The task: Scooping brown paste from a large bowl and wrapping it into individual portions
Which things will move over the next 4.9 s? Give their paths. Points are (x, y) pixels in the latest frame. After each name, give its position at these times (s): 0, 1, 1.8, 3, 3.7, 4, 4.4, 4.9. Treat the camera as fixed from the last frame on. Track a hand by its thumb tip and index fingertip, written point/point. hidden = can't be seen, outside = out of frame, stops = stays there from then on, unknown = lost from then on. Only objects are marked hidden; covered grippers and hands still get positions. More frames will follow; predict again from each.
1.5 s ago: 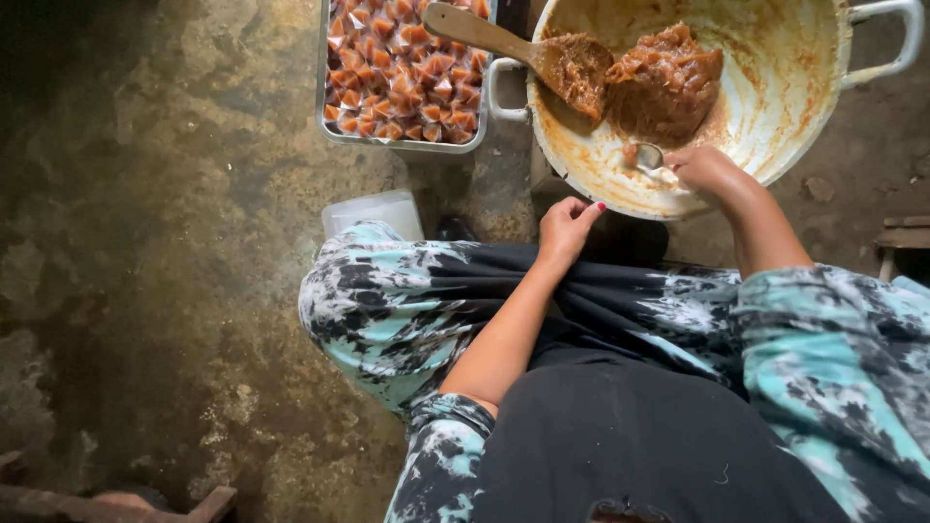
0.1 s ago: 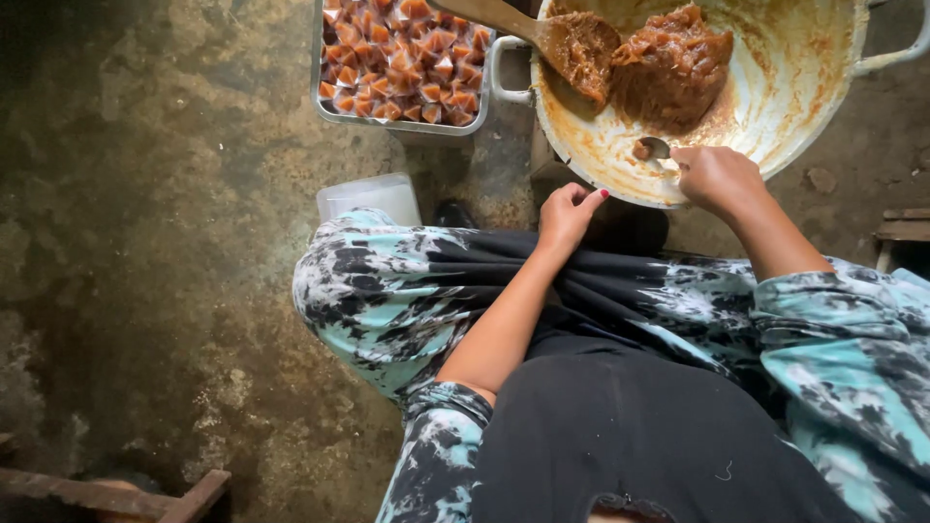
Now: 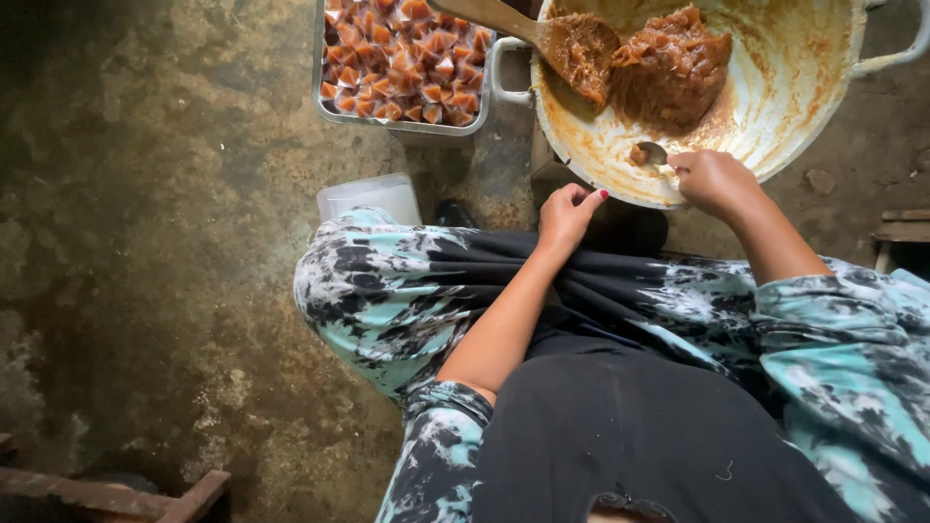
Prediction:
small metal spoon: (658, 155) (661, 142) (672, 161) (716, 146) (706, 166) (703, 171) (735, 188) (708, 222)
clear plastic wrapper: hidden hidden hidden hidden hidden (568, 302) (637, 236) (677, 231)
small lump of brown paste: (638, 154) (642, 147) (639, 161) (685, 127) (676, 145) (675, 148) (704, 156) (680, 197)
left hand: (604, 192)/(590, 208) (603, 193)/(589, 210) (605, 191)/(591, 209) (567, 275)/(555, 265) (558, 324)/(547, 294) (566, 299)/(567, 302) (622, 228)/(630, 223) (674, 250)/(663, 188)
right hand: (689, 174)/(666, 173) (683, 174)/(672, 146) (705, 177)/(681, 166) (741, 177)/(725, 149) (727, 196)/(712, 169) (725, 202)/(712, 172) (741, 240)/(743, 191) (716, 260)/(717, 222)

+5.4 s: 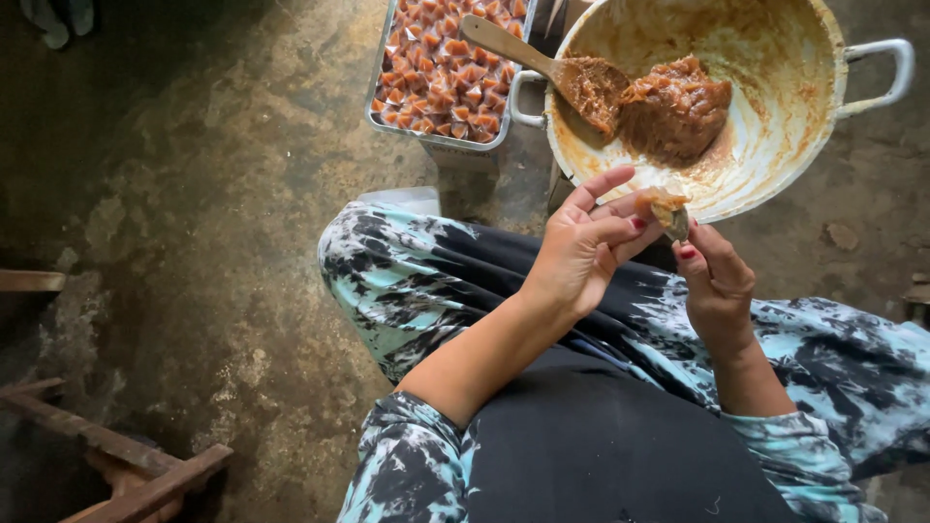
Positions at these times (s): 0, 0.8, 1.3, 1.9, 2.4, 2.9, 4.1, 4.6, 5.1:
small metal spoon: (679, 227) (670, 215) (712, 177) (736, 183) stops
clear plastic wrapper: (644, 211) (630, 210) (620, 212) (624, 233) (647, 223) (652, 219) (693, 255) (677, 236) (670, 257)
small lump of brown paste: (654, 202) (626, 201) (617, 204) (624, 226) (644, 226) (653, 215) (693, 250) (676, 233) (673, 246)
left hand: (643, 222)/(630, 172) (619, 219)/(599, 175) (600, 225)/(589, 187) (607, 216)/(607, 215) (629, 244)/(638, 204) (651, 228)/(660, 203) (676, 254)/(689, 231) (670, 237)/(671, 207) (658, 231)/(667, 224)
right hand: (683, 247)/(688, 215) (679, 243)/(682, 217) (740, 187)/(727, 186) (644, 238)/(637, 223) (670, 237)/(659, 194) (673, 244)/(692, 238) (720, 251)/(673, 178) (719, 253)/(719, 208) (699, 235)/(692, 237)

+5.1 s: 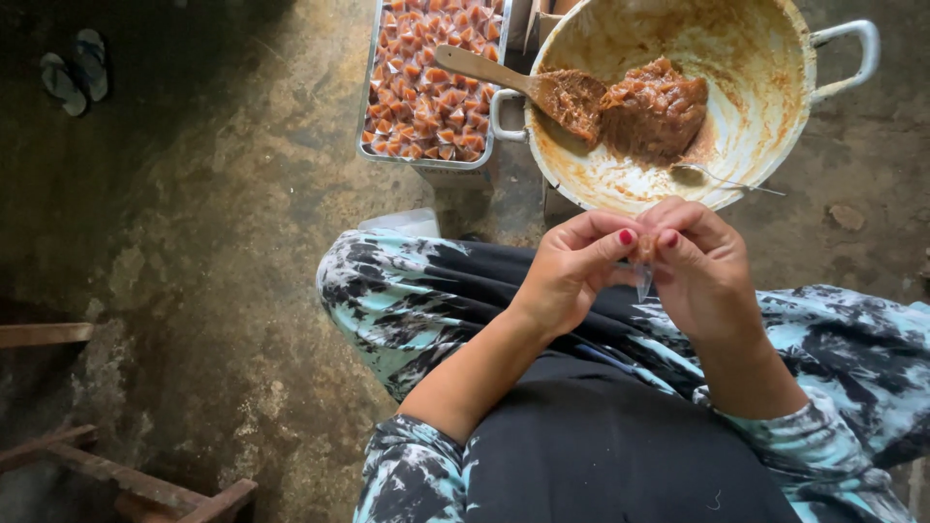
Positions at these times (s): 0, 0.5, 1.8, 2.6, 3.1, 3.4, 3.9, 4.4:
clear plastic wrapper: (644, 259) (647, 238) (658, 230) (663, 231) (662, 235) (661, 233) (643, 212) (641, 207)
small lump of brown paste: (645, 247) (645, 226) (658, 230) (663, 231) (662, 235) (661, 233) (645, 213) (643, 207)
left hand: (629, 234)/(639, 227) (625, 215)/(630, 208) (651, 246)/(649, 219) (651, 243)/(647, 222) (652, 251)/(648, 223) (652, 249)/(649, 224) (626, 218)/(628, 199) (625, 211)/(623, 183)
right hand: (667, 235)/(662, 237) (676, 222)/(672, 195) (672, 240)/(676, 223) (685, 236)/(686, 232) (673, 243)/(669, 235) (672, 240)/(669, 234) (650, 211)/(656, 194) (667, 193)/(658, 197)

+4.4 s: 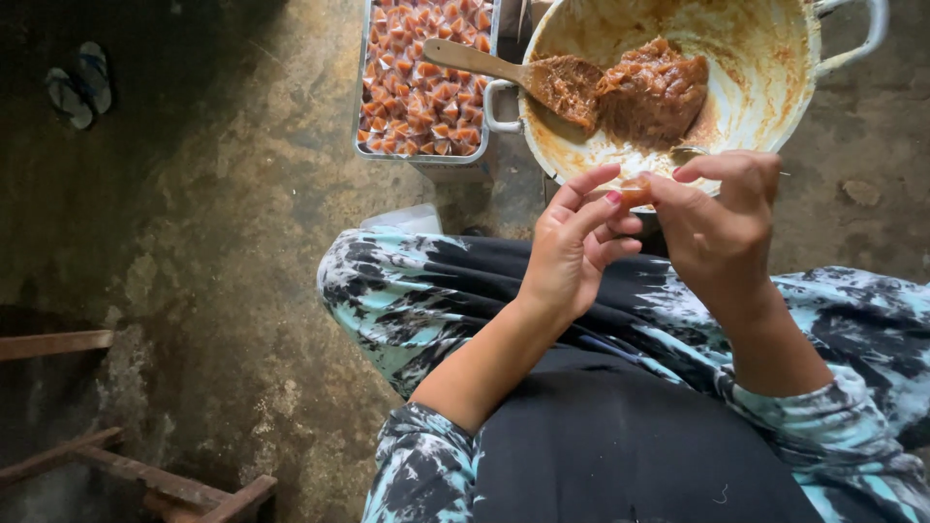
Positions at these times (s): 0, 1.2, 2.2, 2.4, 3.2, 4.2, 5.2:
small metal spoon: (689, 153) (689, 153) (634, 126) (614, 104) (603, 125) (620, 130) (612, 140)
clear plastic wrapper: (632, 195) (546, 176) hidden hidden hidden hidden hidden
small lump of brown paste: (634, 195) (546, 175) hidden hidden hidden hidden hidden
left hand: (616, 199)/(614, 170) (537, 184)/(537, 170) (575, 204)/(577, 206) (596, 208)/(594, 214) stops
right hand: (657, 179)/(647, 183) (636, 192)/(638, 175) (687, 158)/(651, 135) (646, 137)/(634, 117) (638, 144)/(622, 134) (651, 148)/(639, 136) (643, 158)/(626, 142)

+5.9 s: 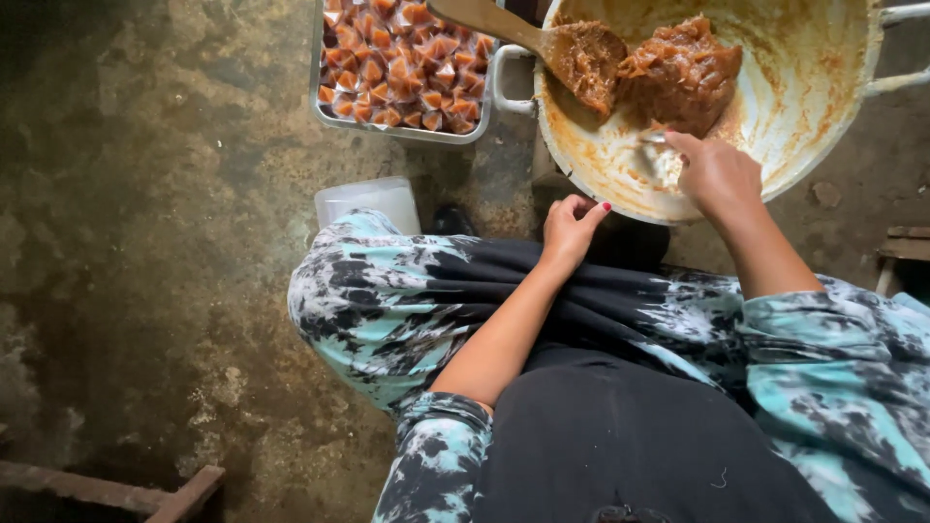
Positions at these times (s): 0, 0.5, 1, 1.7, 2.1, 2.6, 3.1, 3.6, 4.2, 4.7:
small metal spoon: (658, 139) (658, 135) (655, 166) (710, 178) (731, 195) (724, 203) (714, 203) (704, 205) (714, 222) (728, 268)
clear plastic wrapper: hidden hidden hidden hidden hidden hidden hidden hidden (575, 290) (658, 275)
small lump of brown paste: hidden (642, 142) (631, 164) (677, 153) (703, 165) (696, 173) (684, 175) (675, 181) (690, 189) (688, 241)
left hand: (607, 206)/(593, 210) (606, 207)/(592, 210) (606, 206)/(591, 210) (588, 357)/(586, 340) (579, 345)/(598, 336) (545, 341)/(563, 320) (541, 317)/(529, 322) (503, 320)/(503, 321) (570, 276)/(569, 266) (649, 271)/(656, 239)
right hand: (689, 159)/(670, 139) (676, 163)/(668, 150) (670, 176)/(657, 164) (730, 202)/(713, 176) (746, 219)/(733, 193) (739, 229)/(726, 201) (730, 230)/(715, 202) (723, 234)/(709, 205) (730, 255)/(717, 221) (728, 302)/(738, 270)

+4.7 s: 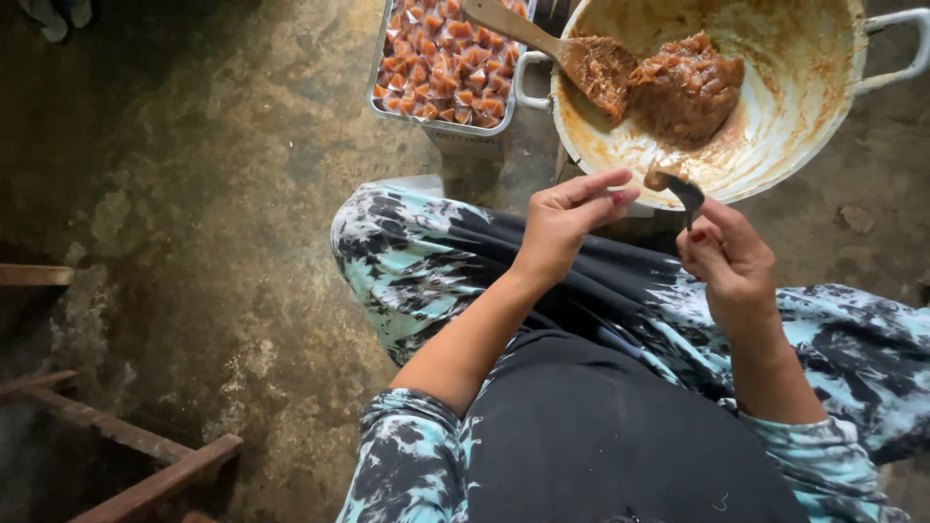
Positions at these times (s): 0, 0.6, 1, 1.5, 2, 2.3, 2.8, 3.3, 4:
small metal spoon: (689, 200) (678, 214) (686, 221) (724, 195) (714, 168) (711, 148) (719, 170) stops
clear plastic wrapper: (628, 206) (649, 204) (652, 207) (632, 205) (628, 206) (628, 203) (621, 196) (620, 221) (643, 221)
small lump of brown paste: (655, 180) (655, 195) (649, 201) (633, 200) (626, 199) (624, 195) (621, 191) (623, 212) (652, 219)
left hand: (618, 200)/(627, 176) (645, 213)/(630, 163) (646, 214)/(633, 168) (624, 212)/(610, 171) (614, 208)/(602, 169) (601, 217)/(602, 176) (599, 190)/(603, 183) (608, 209)/(615, 201) (646, 242)/(650, 207)
right hand: (693, 237)/(698, 203) (686, 243)/(694, 208) (689, 244)/(699, 211) (737, 229)/(742, 201) (723, 215)/(730, 185) (745, 178)/(727, 165) (641, 213)/(637, 189) (660, 217)/(635, 199) (671, 241)/(680, 235)

